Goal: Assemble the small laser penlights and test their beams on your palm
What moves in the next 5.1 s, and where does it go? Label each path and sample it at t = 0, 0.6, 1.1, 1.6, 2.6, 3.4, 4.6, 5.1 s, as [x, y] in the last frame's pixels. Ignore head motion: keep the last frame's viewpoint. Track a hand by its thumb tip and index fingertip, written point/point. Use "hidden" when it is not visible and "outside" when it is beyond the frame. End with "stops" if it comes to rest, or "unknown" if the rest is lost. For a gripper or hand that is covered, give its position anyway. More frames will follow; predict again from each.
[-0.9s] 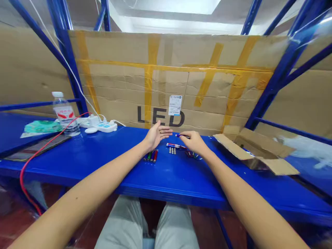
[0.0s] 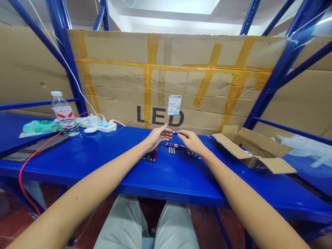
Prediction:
blue laser penlight: [177, 133] [175, 137] [175, 136] [175, 139] [175, 144] [174, 144] hidden hidden
red laser penlight: [155, 156] [155, 156] [155, 156] [155, 156] [155, 156] [156, 156] [183, 138] [182, 140]
left hand: [168, 124]/[172, 132] [172, 138]/[173, 137] [172, 137]/[172, 135] [171, 138]/[171, 138] [170, 141]/[170, 140] [156, 149]/[157, 149] [171, 149]/[170, 150] [172, 151]/[174, 155]
right hand: [178, 135]/[174, 135] [176, 140]/[176, 135] [180, 139]/[181, 136] [180, 140]/[179, 141] [184, 142]/[180, 142] [158, 157]/[154, 158] [184, 142]/[181, 138] [183, 144]/[180, 140]

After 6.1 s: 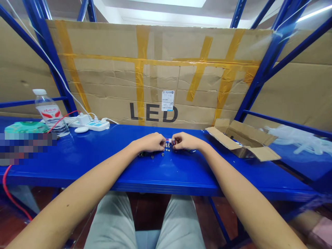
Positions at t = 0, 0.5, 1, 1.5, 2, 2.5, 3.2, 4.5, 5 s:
small metal end cap: [163, 154] [163, 154] [163, 154] [163, 154] [163, 154] [163, 154] [163, 154] [163, 154] [167, 134]
left hand: [162, 148]/[163, 149] [172, 140]/[174, 140] [168, 142]/[171, 144] [165, 150]/[167, 152] [165, 148]/[164, 150] [172, 141]/[172, 144] [169, 150]/[171, 153] [167, 145]/[169, 146] [167, 136]/[169, 138]
right hand: [176, 148]/[175, 146] [174, 147]/[175, 148] [178, 145]/[172, 145] [178, 146]/[172, 147] [177, 146]/[174, 147] [175, 147]/[175, 149] [177, 145]/[176, 146] [174, 145]/[174, 147] [174, 138]/[172, 140]

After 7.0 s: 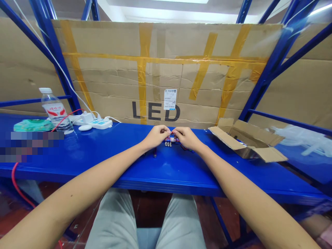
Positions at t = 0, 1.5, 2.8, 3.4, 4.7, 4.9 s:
red laser penlight: [172, 133] [172, 134] [171, 133] [171, 131] [167, 129] [167, 128]
left hand: [171, 132]/[170, 135] [170, 134]/[170, 135] [175, 142]/[173, 127] [177, 140]/[173, 124] [169, 134]/[170, 125] [169, 134]/[171, 125]
right hand: [173, 132]/[173, 137] [172, 135]/[172, 139] [177, 131]/[180, 136] [182, 148]/[183, 148] [170, 135]/[164, 132] [170, 135]/[165, 133]

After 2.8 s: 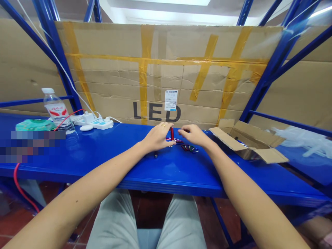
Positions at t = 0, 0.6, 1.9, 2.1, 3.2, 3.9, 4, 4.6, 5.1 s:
left hand: [175, 143]/[174, 127] [178, 141]/[174, 125] [170, 135]/[171, 126] [170, 134]/[172, 126] [170, 129]/[169, 128] [171, 128]/[167, 134] [167, 122]/[168, 132] [153, 115]/[167, 123] [153, 115]/[167, 124]
right hand: [177, 132]/[181, 137] [182, 149]/[184, 149] [171, 136]/[165, 133] [171, 135]/[166, 133] [177, 131]/[176, 129] [171, 136]/[170, 139] [173, 134]/[171, 139] [178, 131]/[178, 136] [177, 132]/[177, 137]

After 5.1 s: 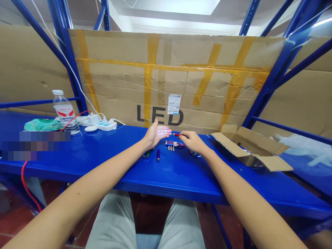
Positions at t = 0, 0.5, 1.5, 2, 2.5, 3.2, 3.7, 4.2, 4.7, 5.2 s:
left hand: [156, 118]/[170, 127] [156, 118]/[170, 128] [156, 118]/[170, 128] [158, 119]/[170, 129] [158, 119]/[170, 129] [158, 119]/[169, 128] [158, 119]/[170, 129] [173, 133]/[173, 131] [170, 136]/[171, 136] [171, 135]/[173, 134]
right hand: [180, 136]/[179, 141] [179, 135]/[178, 141] [179, 136]/[175, 141] [179, 135]/[177, 139] [179, 135]/[176, 139] [179, 137]/[174, 138] [179, 134]/[175, 137] [176, 136]/[172, 136] [181, 138]/[179, 136] [180, 135]/[182, 135]

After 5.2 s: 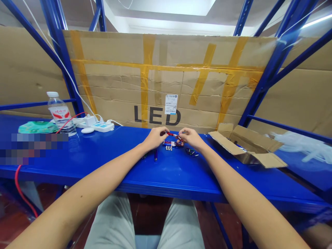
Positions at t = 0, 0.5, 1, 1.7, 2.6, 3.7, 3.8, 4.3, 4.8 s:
purple penlight barrel: [156, 154] [156, 154] [156, 154] [156, 154] [167, 156] [180, 141] stops
left hand: [169, 135]/[171, 134] [166, 136]/[170, 135] [165, 138]/[167, 138] [165, 137]/[166, 137] [155, 151]/[155, 150] [163, 154]/[165, 154] [167, 157]/[169, 156] [167, 146]/[167, 148] [164, 146]/[165, 149]
right hand: [177, 135]/[180, 135] [179, 136]/[178, 138] [177, 139]/[175, 140] [179, 139]/[177, 140] [169, 162]/[167, 157] [178, 142]/[175, 140] stops

